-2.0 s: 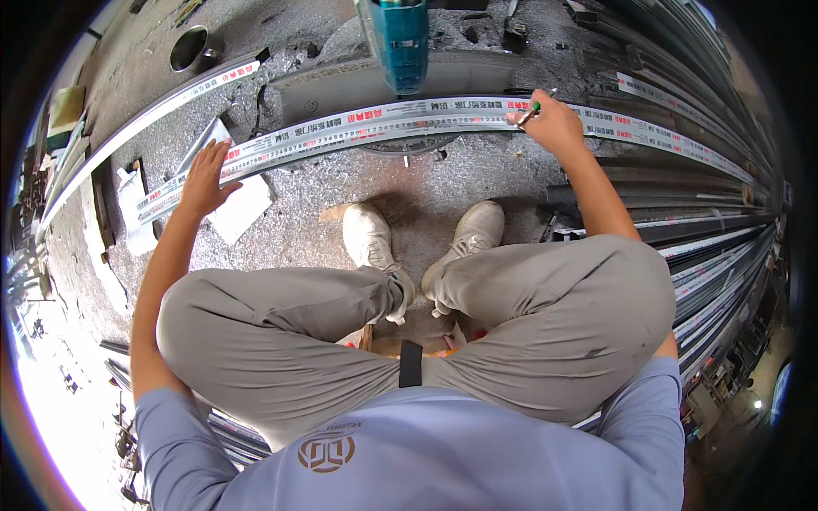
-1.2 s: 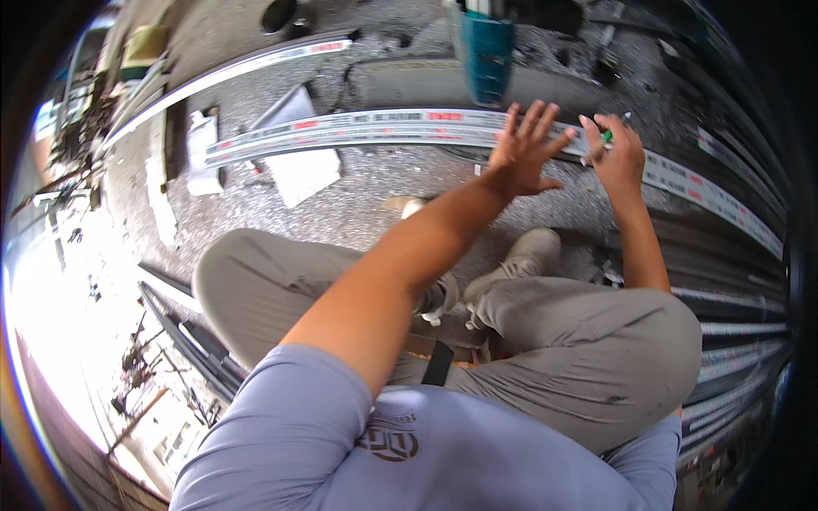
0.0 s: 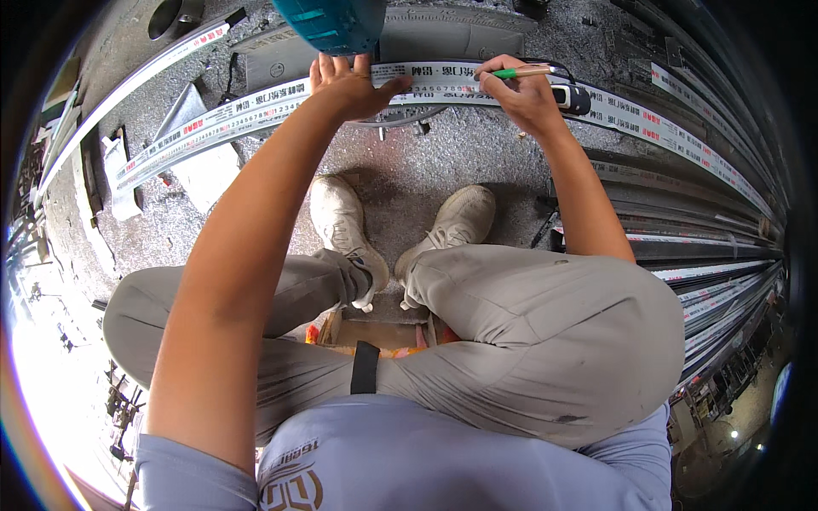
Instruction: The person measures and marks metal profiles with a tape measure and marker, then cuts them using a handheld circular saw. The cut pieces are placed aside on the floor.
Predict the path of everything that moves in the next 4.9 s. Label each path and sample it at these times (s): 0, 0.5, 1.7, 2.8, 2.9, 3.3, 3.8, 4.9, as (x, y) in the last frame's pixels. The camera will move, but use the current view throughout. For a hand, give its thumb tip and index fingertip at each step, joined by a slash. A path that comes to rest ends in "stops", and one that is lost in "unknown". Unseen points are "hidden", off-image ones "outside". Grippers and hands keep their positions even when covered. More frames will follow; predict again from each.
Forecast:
black and white tape measure: (571, 100) (571, 100) (571, 100) (564, 96) (566, 96) (566, 118) hidden (521, 183)
green marker pen: (515, 73) (510, 68) (510, 67) (573, 108) (576, 106) (575, 130) (514, 184) (500, 165)
pair of long labeled metal profiles: (435, 83) (435, 83) (435, 83) (435, 83) (435, 83) (435, 83) (426, 83) (437, 37)
left hand: (409, 87)/(360, 40) (407, 87)/(359, 42) (405, 87)/(358, 44) (421, 92)/(384, 47) (411, 110)/(399, 51) (291, 110)/(309, 65) (289, 130)/(273, 77) (270, 93)/(249, 38)
right hand: (479, 75)/(477, 77) (476, 78)/(476, 80) (474, 72)/(474, 79) (549, 89)/(576, 74) (549, 88)/(573, 74) (544, 110)/(573, 100) (510, 184)/(529, 162) (506, 73)/(519, 18)

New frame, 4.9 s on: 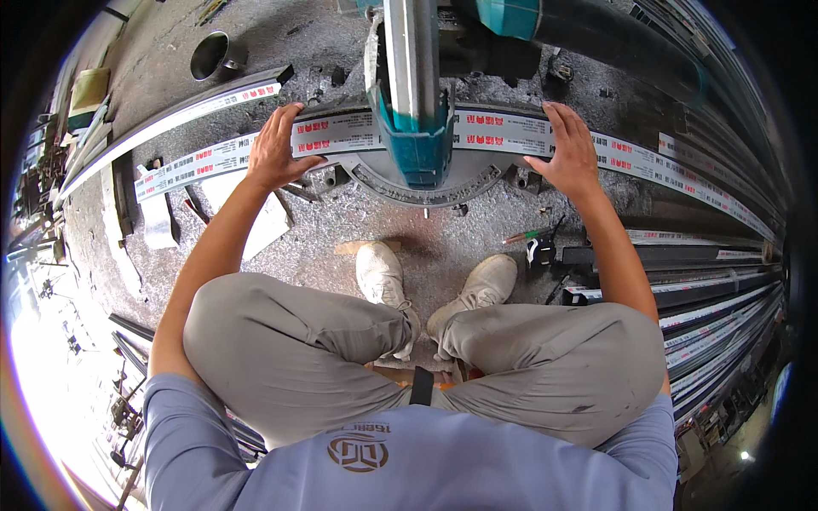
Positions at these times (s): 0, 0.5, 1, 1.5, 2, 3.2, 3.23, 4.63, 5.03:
teal and silver circular saw: (413, 89) (413, 89) (413, 89) (479, 32) (446, 140) (453, 137) (453, 136) (462, 137) (466, 135)
pair of long labeled metal profiles: (479, 130) (417, 123) (436, 121) (465, 126) (414, 122) (403, 127) stops
left hand: (320, 159)/(302, 103) (333, 156)/(292, 111) (342, 148)/(299, 103) (345, 154)/(301, 101) (345, 151)/(304, 120) (344, 152)/(304, 120) (344, 152)/(304, 120) (345, 151)/(305, 109) (345, 145)/(310, 93)
right hand: (532, 155)/(547, 105) (654, 148)/(699, 103) (459, 160)/(417, 57) outside/(575, 15) (466, 231)/(516, 175) (467, 233)/(522, 188) (468, 232)/(525, 189) (476, 227)/(525, 192) (469, 228)/(529, 195)

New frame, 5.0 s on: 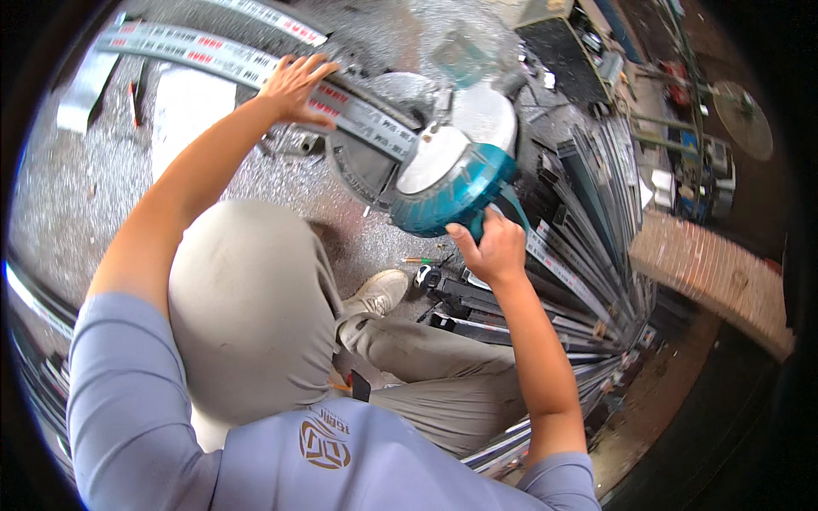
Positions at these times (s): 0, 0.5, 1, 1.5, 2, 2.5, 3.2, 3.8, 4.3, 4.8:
teal and silver circular saw: (452, 169) (440, 134) (424, 127) (423, 130) (492, 115) stops
pair of long labeled metal profiles: (399, 141) (582, 285) (583, 298) (563, 278) (497, 293) stops
pair of short labeled metal profiles: hidden hidden hidden hidden (259, 69) (243, 78) (113, 238) (91, 270) (81, 272) (84, 277)
left hand: (326, 124)/(335, 65) (318, 120)/(328, 60) (315, 117)/(327, 57) (313, 108)/(324, 52) (321, 122)/(334, 60) (274, 120)/(307, 83) (141, 245)/(147, 227) (125, 284)/(112, 279) (158, 287)/(125, 303) (155, 292)/(126, 308)
right hand: (444, 228)/(479, 223) (417, 216)/(450, 219) (393, 219)/(427, 214) (393, 219)/(420, 221) (548, 106)/(536, 107) (589, 114)/(582, 134) (599, 207)/(610, 192) (545, 273)/(548, 269) (547, 269)/(542, 269) (543, 280)/(538, 279)

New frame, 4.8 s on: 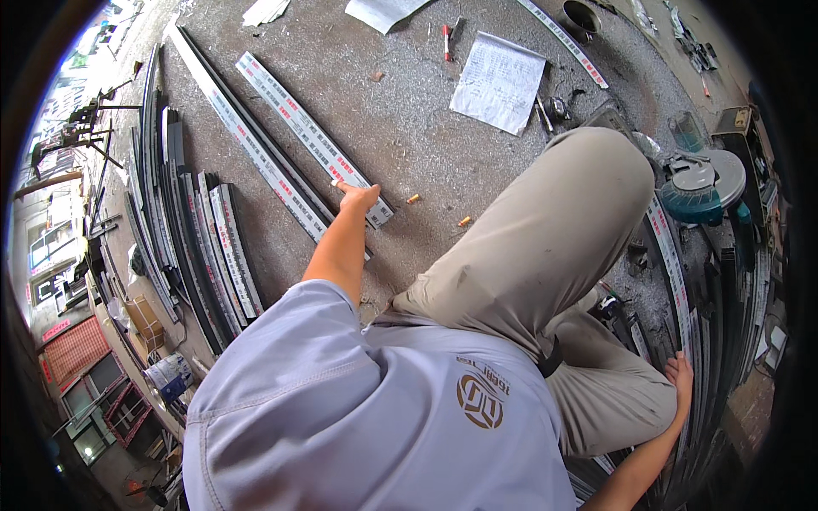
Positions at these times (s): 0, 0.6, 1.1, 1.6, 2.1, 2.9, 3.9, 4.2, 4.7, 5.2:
pair of short labeled metal profiles: (311, 135) (312, 135) (314, 138) (302, 146) (300, 148) (293, 132) (268, 193) (246, 138) (270, 224) (238, 131)
left hand: (376, 191)/(332, 187) (382, 188)/(334, 185) (381, 202)/(333, 188) (358, 213)/(335, 197) (350, 209)/(342, 197) (356, 185)/(337, 199) (314, 264)/(287, 270) (294, 192)/(270, 208) (345, 319)/(319, 322) (290, 175)/(267, 193)
right hand: (681, 353)/(675, 354) (681, 352)/(675, 352) (682, 348)/(674, 347) (683, 350)/(674, 347) (684, 353)/(676, 351) (682, 348)/(675, 345) (681, 333)/(675, 331) (682, 333)/(677, 330) (673, 340)/(669, 340) (674, 332)/(670, 333)

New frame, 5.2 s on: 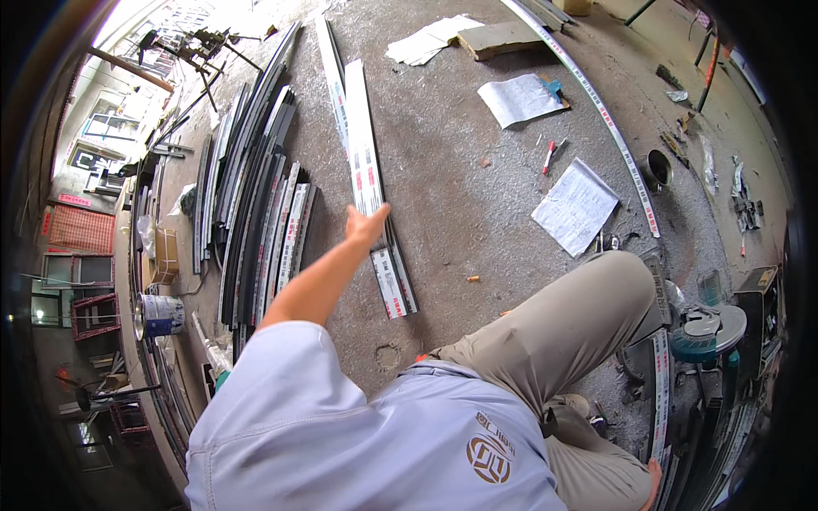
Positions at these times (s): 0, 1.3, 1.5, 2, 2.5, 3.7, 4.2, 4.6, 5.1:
black and white tape measure: (597, 424) (597, 424) (597, 424) (597, 424) (597, 424) (597, 424) (597, 424) (597, 424) (625, 434)
pair of long labeled metal profiles: (661, 415) (661, 415) (661, 415) (661, 415) (680, 418) (655, 375) (659, 363) stops
pair of short labeled metal profiles: (366, 151) (395, 188) (412, 173) stops
left hand: (387, 211)/(357, 214) (421, 258)/(401, 246) (438, 248)/(433, 248) (606, 295)/(613, 237) (632, 303)/(631, 241) (637, 281)/(620, 219) (644, 290)/(631, 231) (635, 303)/(637, 249) (639, 320)/(652, 270)
right hand: (645, 461)/(641, 463) (622, 484)/(617, 486) (621, 478)/(618, 479) (637, 455)/(641, 453) (634, 464)/(656, 453) (630, 444)/(651, 430) (601, 417)/(605, 417) (598, 421)/(601, 418) (587, 412)/(601, 416)

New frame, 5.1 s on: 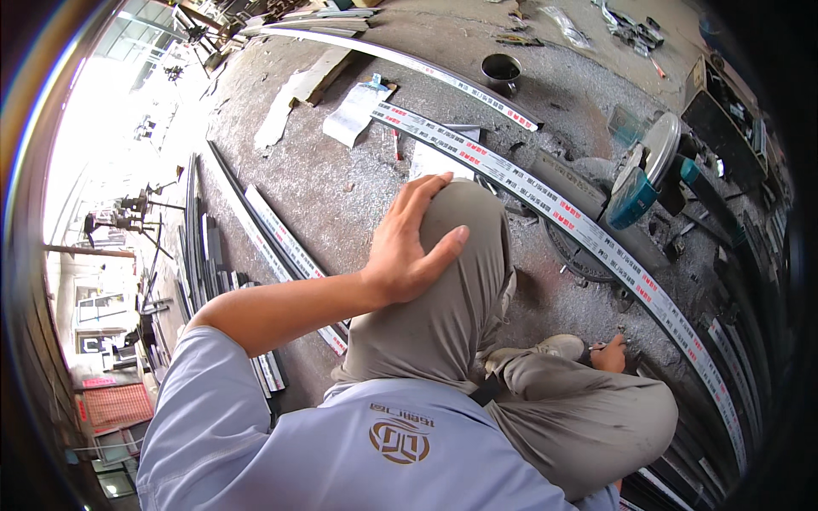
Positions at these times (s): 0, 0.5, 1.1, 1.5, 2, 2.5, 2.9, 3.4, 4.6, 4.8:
black and white tape measure: (641, 347) (680, 338) (714, 309) (688, 323) (669, 322) (641, 285) (649, 284) (662, 312) (669, 317) (669, 317)
green marker pen: (601, 346) (637, 344) (731, 332) (715, 332) (677, 313) (647, 300) (645, 291) (662, 309) (657, 288) (655, 286)
left hand: (461, 237)/(445, 177) (570, 269)/(571, 231) (707, 306)/(699, 279) (566, 105)/(566, 111) (412, 129)/(419, 142) (471, 153)/(468, 170) (472, 158)/(457, 166) (577, 284)/(601, 261) (596, 272)/(622, 268) (598, 269)/(620, 269)
right hand: (598, 344)/(617, 338) (688, 348)/(683, 339) (713, 311)/(727, 287) (703, 315)/(708, 303) (670, 337)/(683, 342) (634, 291)/(649, 302) (634, 286)/(653, 288) (646, 301)/(664, 314) (642, 276)/(643, 273) (635, 279)/(635, 277)

